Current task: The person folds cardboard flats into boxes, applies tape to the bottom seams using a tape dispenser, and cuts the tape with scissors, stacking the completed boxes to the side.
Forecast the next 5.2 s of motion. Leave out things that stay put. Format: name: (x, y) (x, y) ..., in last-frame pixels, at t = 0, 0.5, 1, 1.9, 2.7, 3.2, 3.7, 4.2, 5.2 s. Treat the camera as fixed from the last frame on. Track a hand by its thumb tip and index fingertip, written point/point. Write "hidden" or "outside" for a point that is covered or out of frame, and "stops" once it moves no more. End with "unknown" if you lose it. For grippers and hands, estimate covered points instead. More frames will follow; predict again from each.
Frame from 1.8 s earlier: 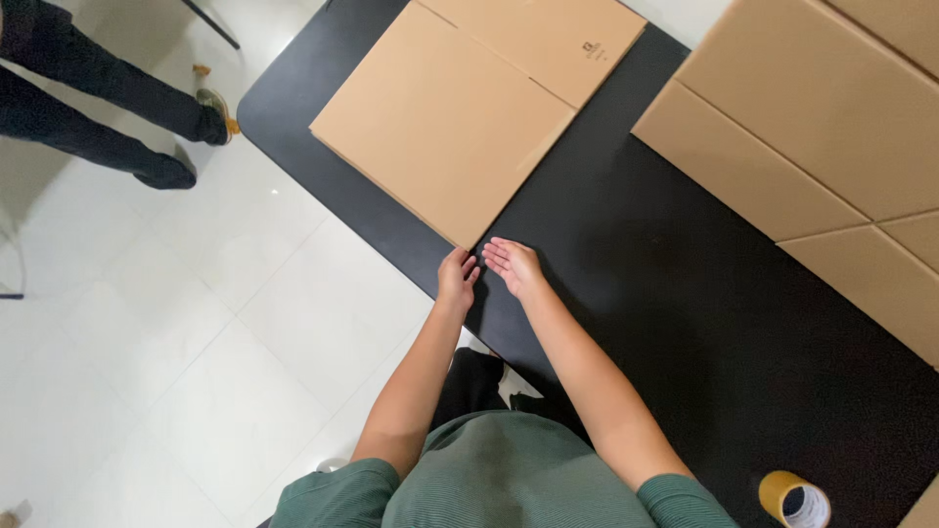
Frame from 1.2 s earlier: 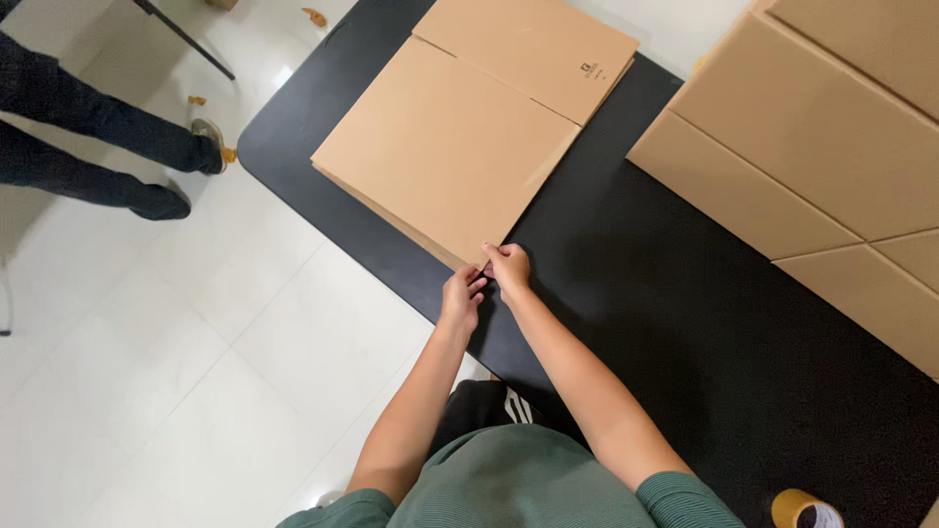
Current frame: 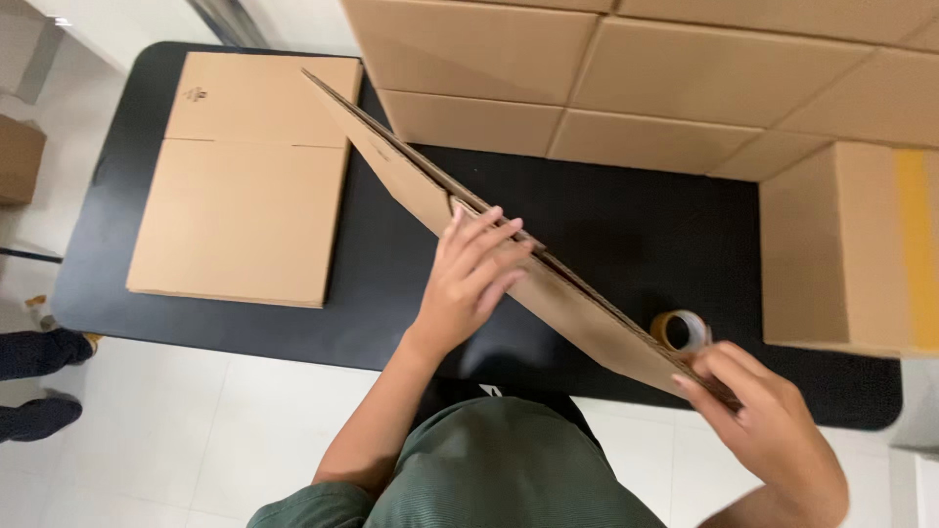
brown cardboard box: (506, 257) (566, 275) (604, 272) (554, 248) (549, 250) (556, 262) (553, 258) (554, 262) (544, 265)
roll of yellow-brown packing tape: (679, 331) (679, 331) (679, 331) (679, 331) (679, 331) (679, 331) (679, 331) (677, 333) (599, 234)
left hand: (523, 271)/(529, 248) (555, 329)/(533, 315) (529, 385)/(518, 394) (432, 355)/(473, 289) (594, 328)/(587, 263) (607, 328)/(573, 255) (630, 300)/(599, 238) (644, 297)/(612, 239) (567, 270)/(558, 214)
right hand: (685, 385)/(702, 389) (735, 363)/(725, 345) (786, 312)/(793, 283) (672, 285)/(633, 279) (667, 274)/(695, 231) (651, 249)/(631, 235) (691, 332)/(685, 306) (661, 347)/(668, 345) (645, 247)/(638, 215)

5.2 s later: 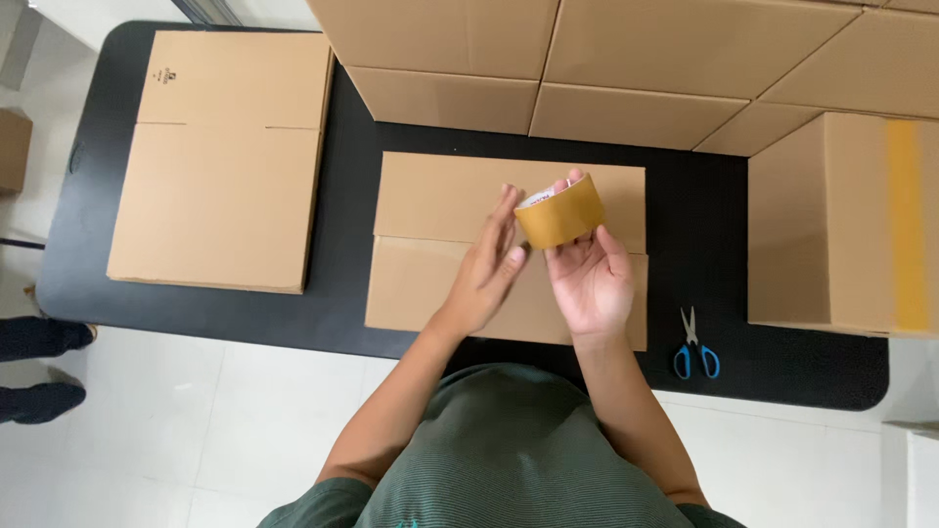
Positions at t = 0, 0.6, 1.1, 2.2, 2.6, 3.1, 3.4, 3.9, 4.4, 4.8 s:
roll of yellow-brown packing tape: (559, 211) (505, 221) (488, 212) (491, 215) (490, 215) (489, 212) (489, 212) (486, 212) (480, 208) (479, 205)
left hand: (522, 249)/(515, 191) (455, 213)/(489, 197) (459, 233)/(465, 199) (465, 239)/(461, 236) (466, 238)/(465, 220) (467, 229)/(469, 203) (462, 232)/(464, 208) (460, 230)/(463, 221) (446, 208)/(449, 211) (447, 214)/(439, 210)
right hand: (603, 224)/(595, 190) (472, 255)/(474, 266) (469, 252)/(464, 246) (469, 253)/(467, 259) (470, 253)/(468, 262) (468, 250)/(469, 264) (468, 249)/(466, 255) (467, 249)/(481, 268) (465, 251)/(482, 263) (468, 249)/(488, 258)

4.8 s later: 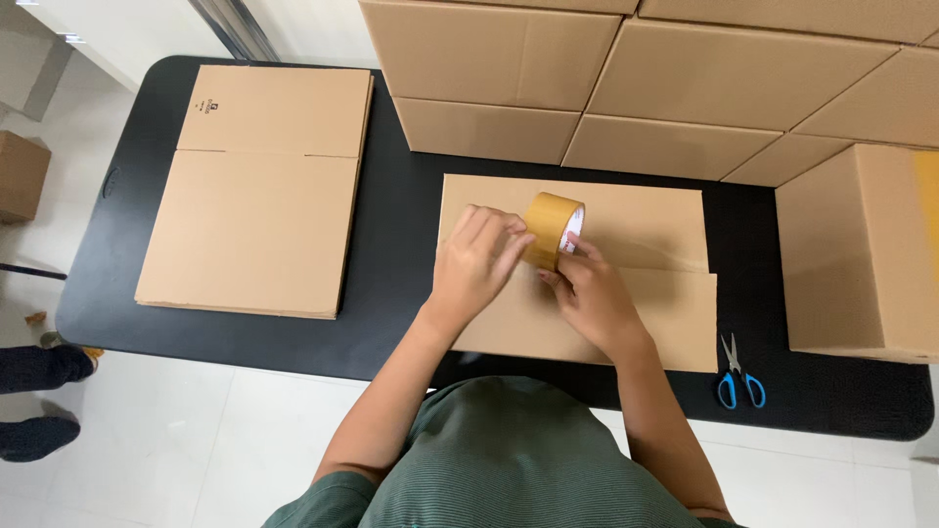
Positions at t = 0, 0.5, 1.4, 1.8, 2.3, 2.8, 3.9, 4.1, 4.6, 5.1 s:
roll of yellow-brown packing tape: (553, 230) (543, 220) (542, 229) (547, 230) (583, 250) (552, 253) (549, 262) (539, 260) stops
left hand: (528, 237)/(520, 234) (524, 243)/(517, 248) (508, 238)/(510, 222) (519, 235)/(516, 227) (403, 227)/(396, 220) (396, 241)/(392, 240) (443, 265)/(444, 264) (405, 260)/(398, 237) (454, 274)/(403, 198) (475, 306)/(418, 232)
right hand: (537, 274)/(556, 283) (543, 258)/(554, 259) (540, 268)/(551, 251) (546, 266)/(563, 249) (608, 232)/(618, 227) (578, 256)/(580, 226) (571, 254)/(562, 234) stops

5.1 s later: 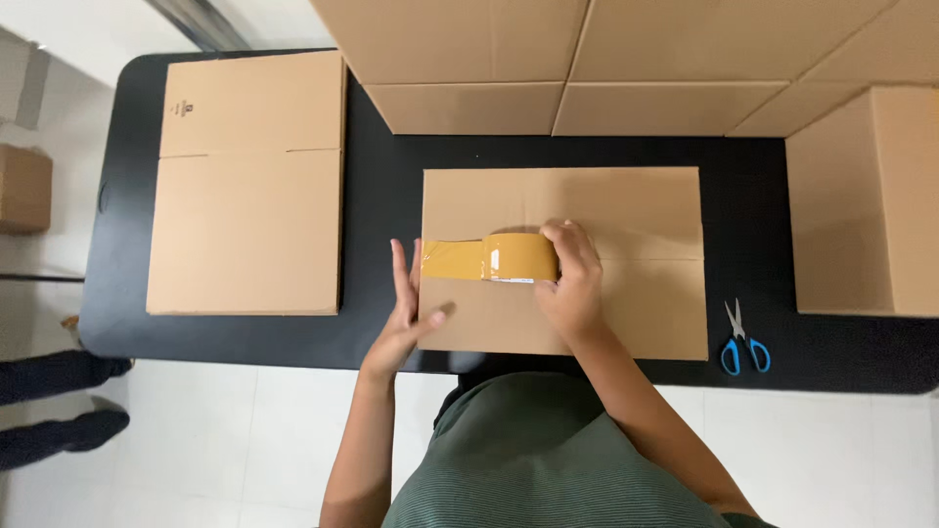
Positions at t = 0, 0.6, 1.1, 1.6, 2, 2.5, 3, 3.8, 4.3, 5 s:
roll of yellow-brown packing tape: (521, 258) (576, 256) (771, 269) (785, 257) (762, 261) (756, 262) (766, 262) (770, 269) (795, 278) (780, 264)
blue-handled scissors: (741, 342) (741, 342) (741, 342) (741, 342) (741, 342) (741, 342) (741, 342) (741, 342) (733, 335) (818, 358)
left hand: (455, 315)/(395, 237) (479, 331)/(444, 198) (488, 325)/(455, 198) (503, 325)/(464, 198) (531, 296)/(470, 243) (664, 293)/(643, 237) (622, 276)/(576, 225) (757, 305)/(711, 235) (764, 213)/(742, 156) (791, 254)/(778, 248)
right hand: (550, 255)/(541, 233) (586, 249)/(581, 235) (764, 267)/(767, 251) (764, 262)/(767, 241) (747, 261)/(749, 245) (742, 258)/(737, 250) (732, 259)/(736, 247) (717, 269)/(724, 238) (720, 351)/(737, 345) (779, 384)/(776, 367)

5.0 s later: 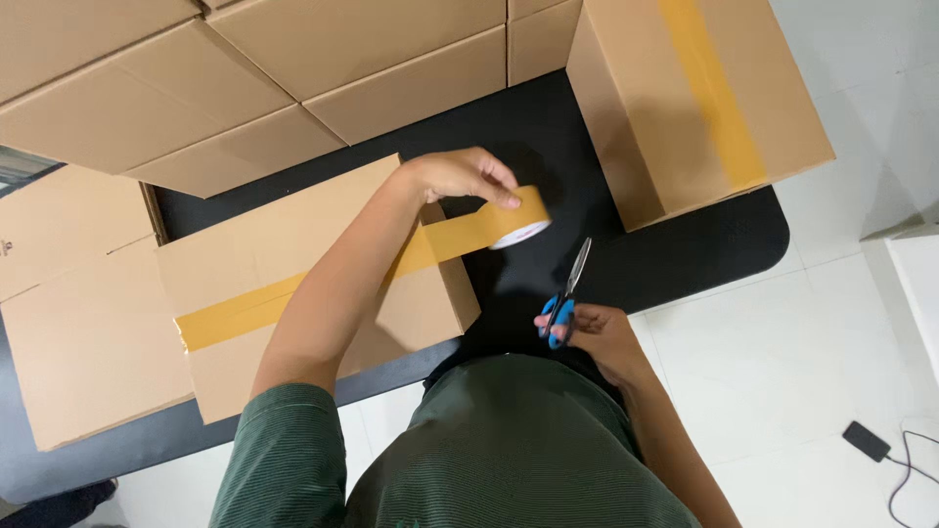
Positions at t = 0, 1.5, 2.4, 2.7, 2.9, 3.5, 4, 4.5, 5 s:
roll of yellow-brown packing tape: (515, 217) (545, 187) (522, 275) stops
blue-handled scissors: (566, 298) (501, 272) (535, 263) (530, 264) stops
left hand: (518, 204)/(518, 199) (559, 186)/(546, 176) (532, 292)/(534, 291) (552, 313)/(541, 291) (551, 345)/(551, 334) (378, 284)/(328, 252) (390, 280)/(328, 242) (406, 284)/(333, 242) (407, 281)/(333, 239)
right hand: (545, 334)/(547, 316) (508, 285)/(505, 291) (548, 286)/(547, 275) (470, 229)/(456, 201) (435, 221)/(417, 214) (435, 232)/(431, 222) (436, 237)/(435, 232) (448, 226)/(451, 194) (426, 244)/(411, 199)

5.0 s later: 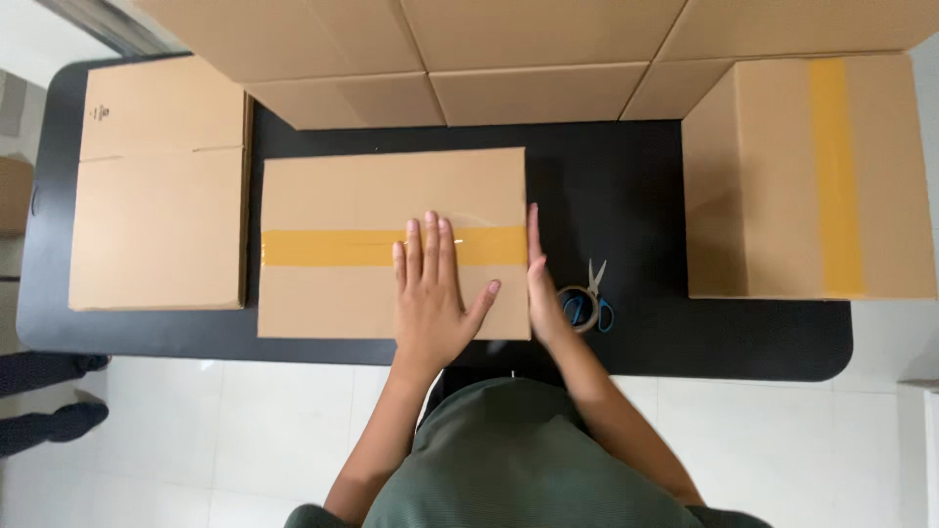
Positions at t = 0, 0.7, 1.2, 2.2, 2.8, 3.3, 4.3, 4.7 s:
brown cardboard box: (395, 245) (420, 242) (332, 274) (376, 223) (380, 242) (379, 243) (389, 252) (387, 255)
left hand: (502, 284)/(445, 221) (282, 343)/(292, 325) (109, 296)/(185, 242) (279, 236)/(311, 228) (304, 292)/(294, 298) (380, 299)/(364, 250) (393, 271)/(390, 231) (415, 260)/(410, 220)
right hand: (539, 258)/(527, 207) (516, 345)/(521, 333) (494, 311)/(470, 248) (450, 231)/(429, 237) (523, 243)/(455, 233) (369, 205)/(390, 151) (433, 319)/(439, 281) (568, 338)/(566, 330)

